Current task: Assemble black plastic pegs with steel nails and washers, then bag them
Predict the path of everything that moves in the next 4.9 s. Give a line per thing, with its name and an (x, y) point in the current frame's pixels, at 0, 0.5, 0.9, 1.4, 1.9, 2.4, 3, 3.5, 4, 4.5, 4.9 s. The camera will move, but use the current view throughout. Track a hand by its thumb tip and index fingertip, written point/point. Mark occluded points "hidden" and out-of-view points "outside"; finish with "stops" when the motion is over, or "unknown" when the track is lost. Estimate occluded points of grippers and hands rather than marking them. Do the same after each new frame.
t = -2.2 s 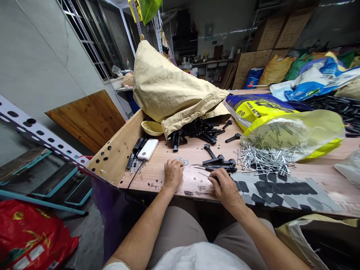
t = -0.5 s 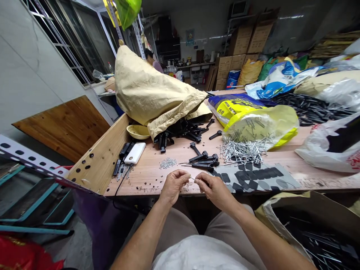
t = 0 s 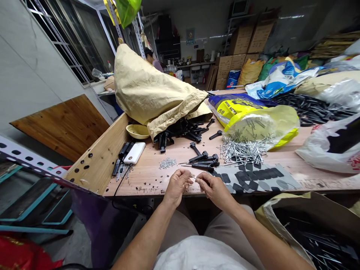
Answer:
black plastic peg with nail: (200, 181) (242, 175) (263, 180) (266, 199) hidden hidden hidden hidden hidden hidden hidden
black plastic peg with nail: hidden hidden hidden hidden (203, 169) (191, 165) (188, 168) (190, 170) (195, 179) stops
left hand: (191, 172)/(190, 172) (179, 173)/(176, 166) (177, 175)/(174, 169) (173, 174)/(171, 170) (169, 169)/(173, 168) (172, 167)/(173, 168) (178, 166)/(176, 167) (182, 170)/(179, 172) (188, 175)/(186, 175) stops
right hand: (197, 180)/(198, 185) (238, 173)/(237, 174) (258, 178)/(260, 180) (259, 197)/(260, 202) (275, 195)/(277, 194) (187, 162)/(186, 162) (187, 169)/(184, 169) (189, 174)/(188, 176) (190, 177)/(193, 183) (193, 179)/(193, 183) (192, 179)/(195, 186)

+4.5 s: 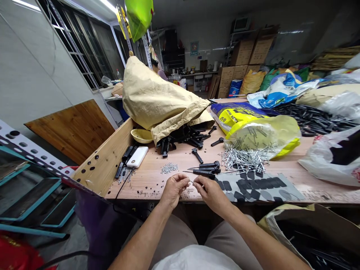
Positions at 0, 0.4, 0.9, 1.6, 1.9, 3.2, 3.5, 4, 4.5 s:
black plastic peg with nail: (197, 184) (197, 185) (198, 184) (228, 183) (275, 186) hidden hidden hidden hidden
black plastic peg with nail: (205, 174) (205, 174) (205, 174) (205, 174) (205, 174) (205, 174) (194, 173) (191, 171) (195, 180)
left hand: (191, 179)/(188, 180) (192, 181)/(189, 179) (192, 178)/(192, 181) (193, 180)/(189, 172) (183, 178)/(178, 171) (175, 170)/(177, 171) (175, 169)/(175, 171) (179, 171)/(176, 171) (187, 175)/(185, 177)
right hand: (194, 184)/(195, 188) (194, 184)/(196, 191) (194, 183)/(197, 190) (225, 181)/(224, 183) (267, 187)/(266, 190) (238, 188)/(237, 188) (193, 174)/(191, 173) (190, 173)/(189, 174) (193, 180)/(192, 183)

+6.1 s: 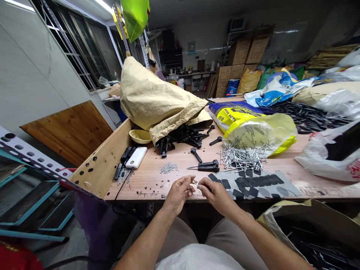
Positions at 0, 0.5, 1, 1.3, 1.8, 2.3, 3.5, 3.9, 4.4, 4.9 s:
black plastic peg with nail: (202, 187) (204, 189) (290, 179) (224, 195) (275, 212) hidden hidden hidden hidden hidden
black plastic peg with nail: (209, 170) (209, 170) (209, 170) (209, 170) (209, 170) (209, 170) (197, 181) (200, 185) (202, 187) (205, 187)
left hand: (193, 179)/(195, 179) (198, 182)/(198, 186) (185, 173)/(180, 166) (184, 176)/(179, 167) (168, 175)/(170, 172) (178, 171)/(180, 173) (190, 178)/(186, 179) (193, 180)/(191, 181) (195, 181)/(193, 184) (198, 179)/(198, 182)
right hand: (199, 186)/(200, 191) (200, 189)/(202, 195) (278, 176)/(276, 178) (225, 191)/(228, 195) (258, 206)/(262, 214) unknown

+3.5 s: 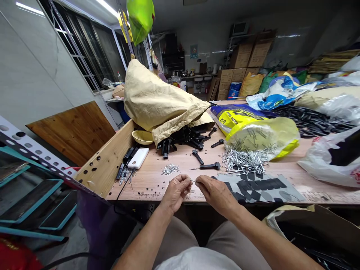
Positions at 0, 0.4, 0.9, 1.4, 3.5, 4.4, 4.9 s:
black plastic peg with nail: (199, 183) (202, 187) (203, 189) (207, 189) hidden hidden hidden
black plastic peg with nail: (210, 167) (210, 167) (210, 167) (210, 167) (210, 167) (197, 174) (198, 181)
left hand: (192, 179)/(188, 180) (195, 182)/(193, 183) (197, 183)/(195, 186) (200, 181)/(200, 183) (176, 170)/(178, 173) (184, 171)/(182, 172) (189, 177)/(186, 178)
right hand: (198, 184)/(197, 186) (199, 187)/(199, 192) (200, 189)/(200, 195) (203, 188)/(204, 194) (279, 206)/(279, 206) (195, 175)/(193, 174) (197, 183)/(193, 182)

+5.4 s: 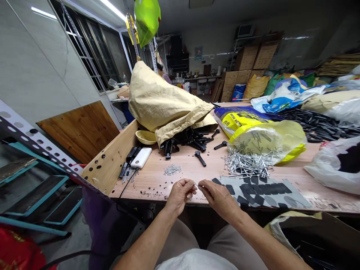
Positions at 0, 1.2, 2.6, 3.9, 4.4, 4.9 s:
black plastic peg with nail: (203, 188) (205, 189) (207, 190) (218, 201) (283, 218) hidden
left hand: (195, 181)/(193, 186) (199, 184)/(198, 187) (200, 184)/(198, 186) (181, 178)/(176, 170) (173, 177)/(172, 172) (162, 161)/(166, 155)
right hand: (201, 189)/(199, 189) (203, 189)/(201, 193) (203, 189)/(202, 193) (210, 202)/(213, 207) (265, 211)/(266, 217) unknown

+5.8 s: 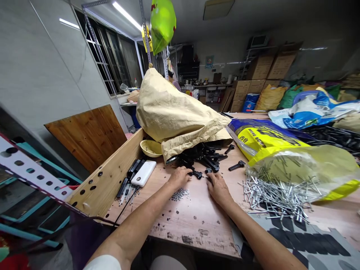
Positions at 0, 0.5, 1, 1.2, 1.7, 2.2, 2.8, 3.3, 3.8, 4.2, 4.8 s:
black plastic peg: (209, 173) (203, 173) (213, 183) (221, 195) hidden hidden hidden hidden hidden hidden hidden
bunch of black plastic pegs: (195, 173) (192, 171) (217, 186) (221, 199) (206, 189) (215, 188) (207, 185) (205, 187) (210, 186) (212, 198) (216, 206)
left hand: (189, 177)/(192, 172) (183, 171)/(187, 163) (187, 175)/(191, 168) (196, 179)/(196, 173) (198, 188)/(197, 182) (209, 198)/(210, 195) (187, 174)/(190, 166) (193, 164)/(196, 163) (204, 183)/(206, 176) (224, 212)/(213, 186) (227, 220)/(220, 203)
right hand: (209, 181)/(206, 174) (203, 178)/(201, 168) (220, 192)/(217, 185) (222, 204)/(221, 195) (219, 196)/(210, 183) (226, 190)/(220, 186) (211, 193)/(208, 178) (208, 196)/(208, 184) (210, 192)/(207, 179) (209, 211)/(213, 188) (225, 233)/(219, 198)

